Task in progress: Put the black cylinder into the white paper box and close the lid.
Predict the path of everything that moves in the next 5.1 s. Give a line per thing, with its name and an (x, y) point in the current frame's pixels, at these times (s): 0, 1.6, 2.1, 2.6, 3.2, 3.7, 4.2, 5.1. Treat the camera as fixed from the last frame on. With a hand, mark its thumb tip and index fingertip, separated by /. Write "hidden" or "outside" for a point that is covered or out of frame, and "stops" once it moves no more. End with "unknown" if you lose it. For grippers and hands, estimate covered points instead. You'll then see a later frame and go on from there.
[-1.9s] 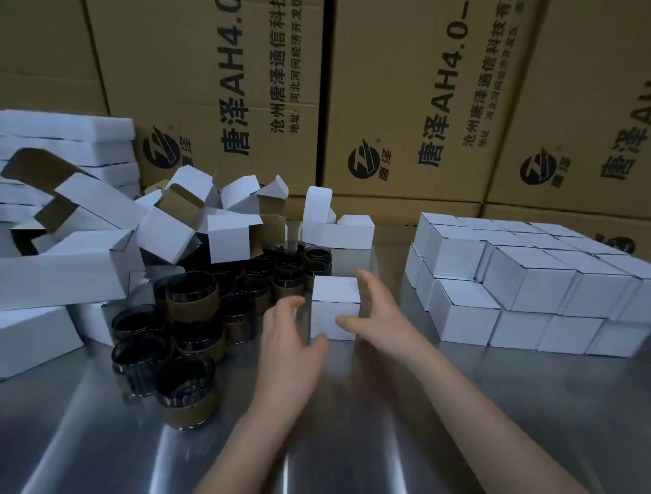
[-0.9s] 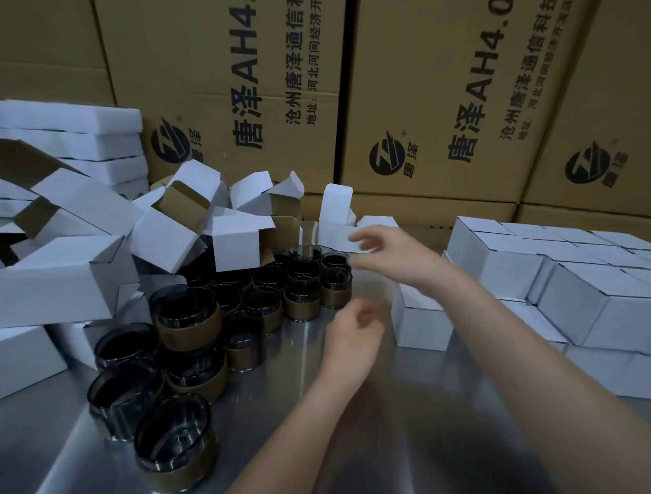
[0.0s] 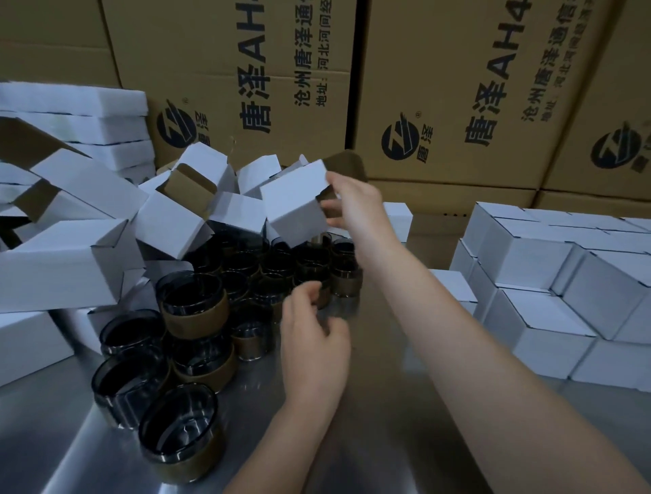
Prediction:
small white paper box: (298, 204) (368, 311) (374, 320) (381, 331) (388, 335) (388, 334) (391, 336) (393, 339)
black glass cup with brown band: (182, 432) hidden (285, 334) (383, 273) (399, 280) (405, 285) (404, 293) (390, 314)
left hand: (332, 318)/(325, 283) (382, 337)/(345, 282) unknown

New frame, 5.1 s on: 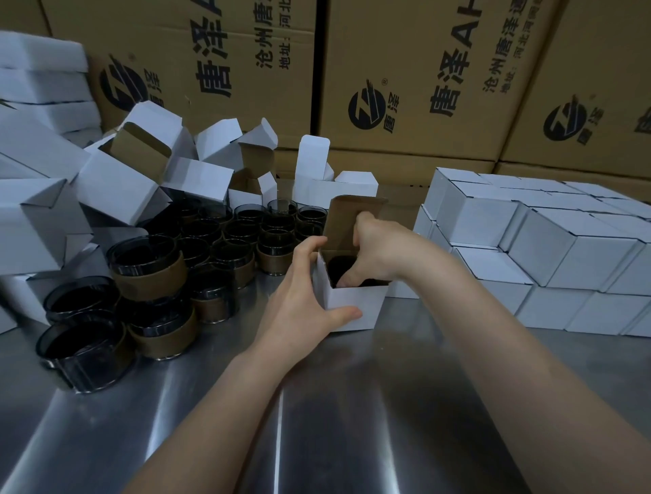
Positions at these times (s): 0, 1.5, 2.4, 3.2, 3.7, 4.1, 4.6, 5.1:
left hand: (362, 309)/(327, 233) (328, 275)/(305, 221) (319, 268)/(346, 273) (342, 283)/(342, 266) (341, 278)/(341, 263) (336, 278)/(340, 272) (340, 284)/(339, 253) (345, 284)/(320, 238)
right hand: (335, 286)/(355, 239) (356, 264)/(374, 216) (365, 266)/(349, 262) (354, 290)/(356, 261) (357, 279)/(355, 262) (358, 275)/(354, 264) (354, 281)/(347, 266) (339, 307)/(338, 266)

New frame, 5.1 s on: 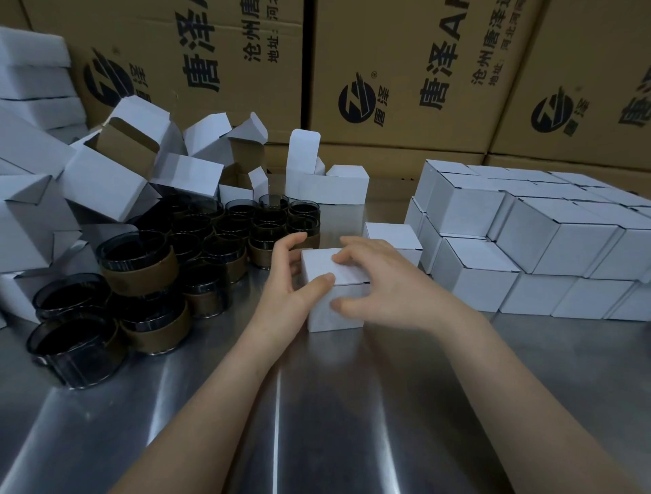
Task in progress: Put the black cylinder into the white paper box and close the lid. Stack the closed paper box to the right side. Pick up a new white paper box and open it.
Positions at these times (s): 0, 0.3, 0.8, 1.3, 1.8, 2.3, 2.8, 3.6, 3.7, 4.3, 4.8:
small white paper box: (395, 244) (395, 244) (395, 244) (395, 244) (395, 244) (382, 249) (385, 217) stops
small white paper box: (335, 289) (341, 296) (454, 205) (488, 226) (496, 225) stops
small white paper box: (348, 185) (348, 185) (348, 185) (348, 185) (348, 185) (348, 185) (348, 185) (346, 179) (346, 181) (337, 173) (345, 217)
left hand: (336, 276)/(311, 231) (322, 262)/(320, 238) (321, 266)/(337, 280) (331, 278)/(343, 297) (343, 287)/(347, 305) (346, 289)/(350, 305) (349, 292)/(353, 306) (351, 294)/(354, 303) (351, 293)/(357, 305) (351, 295)/(357, 301) (300, 264)/(307, 237)
right hand: (330, 299)/(330, 259) (319, 309)/(323, 233) (443, 219)/(447, 156) (476, 232)/(476, 182) (385, 249)/(367, 193) (385, 258)/(375, 220) (394, 225)/(386, 195) (324, 189)/(320, 171) (323, 191)/(318, 174) (351, 159)/(349, 160) (350, 189)/(371, 167)

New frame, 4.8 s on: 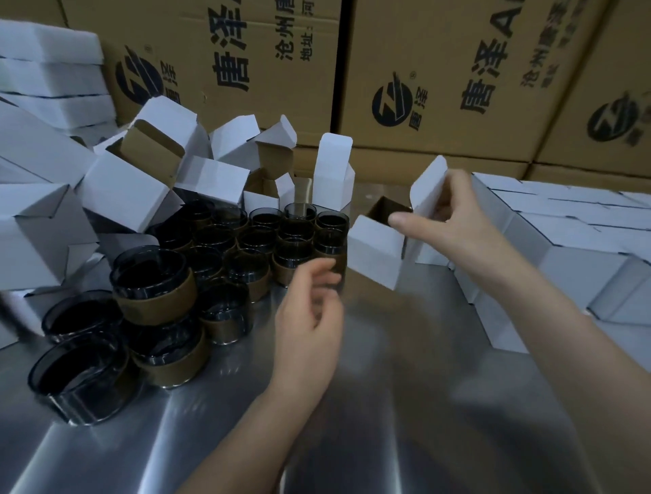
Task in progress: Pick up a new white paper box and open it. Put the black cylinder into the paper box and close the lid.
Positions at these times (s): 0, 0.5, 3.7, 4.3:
small white paper box: (384, 242) (388, 338) (375, 340) (389, 339)
black glass cup with brown band: (154, 287) (154, 287) (245, 232) (385, 254)
left hand: (331, 293)/(340, 263) (363, 290)/(354, 268) (335, 273)/(335, 249) (339, 274)/(347, 253)
right hand: (396, 214)/(417, 185) (414, 266)/(376, 243) (223, 225)/(260, 169) (384, 263)/(386, 196)

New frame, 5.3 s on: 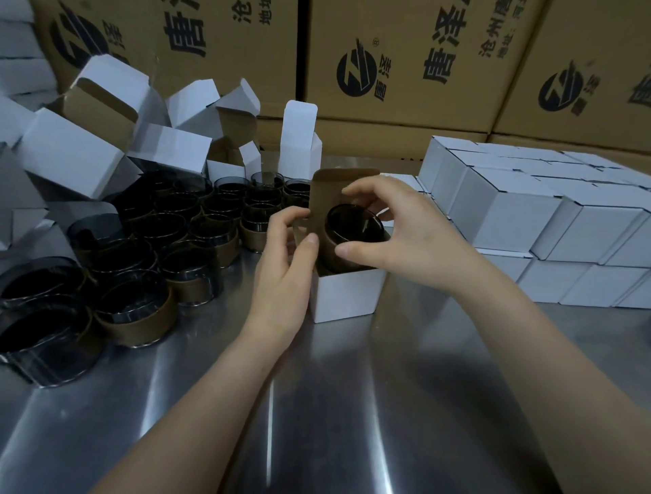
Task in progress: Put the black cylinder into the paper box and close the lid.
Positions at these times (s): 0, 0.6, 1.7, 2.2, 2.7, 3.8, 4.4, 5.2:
small white paper box: (346, 282) (349, 285) (352, 282) (346, 280) (337, 280) (335, 280) (337, 286) (330, 295)
black glass cup with brown band: (352, 238) (345, 251) (347, 260) (342, 265) (342, 265) (342, 265) (342, 265) hidden
left hand: (311, 235)/(312, 208) (314, 245)/(323, 208) (319, 246)/(326, 208) (307, 230)/(325, 209) (327, 239)/(299, 199) (306, 257)/(319, 219) (318, 256)/(322, 241) (317, 250)/(329, 238)
right hand: (334, 247)/(339, 194) (335, 263)/(338, 222) (335, 249)/(331, 227) (375, 232)/(372, 214) (359, 241)/(350, 233) (362, 243)/(348, 231) (358, 244)/(348, 240) (348, 252)/(332, 239)

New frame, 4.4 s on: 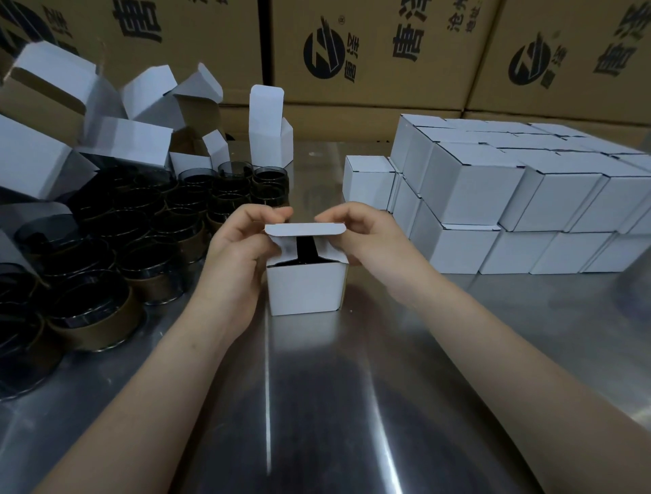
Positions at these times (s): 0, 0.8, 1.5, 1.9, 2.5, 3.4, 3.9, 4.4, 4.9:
small white paper box: (306, 272) (300, 281) (300, 282) (313, 273) (317, 264) stops
left hand: (284, 243)/(285, 227) (284, 237)/(294, 223) (291, 243)/(292, 246) (301, 237)/(308, 232) (319, 274)/(311, 208) (309, 241)/(314, 225) (310, 239)/(313, 223) (312, 257)/(314, 226) (314, 251)/(312, 225)
right hand: (326, 228)/(316, 225) (317, 237)/(297, 224) (306, 253)/(292, 233) (310, 281)/(300, 226) (319, 254)/(311, 219) (314, 242)/(308, 221) (313, 236)/(304, 223) (320, 242)/(307, 227) (328, 236)/(313, 221)

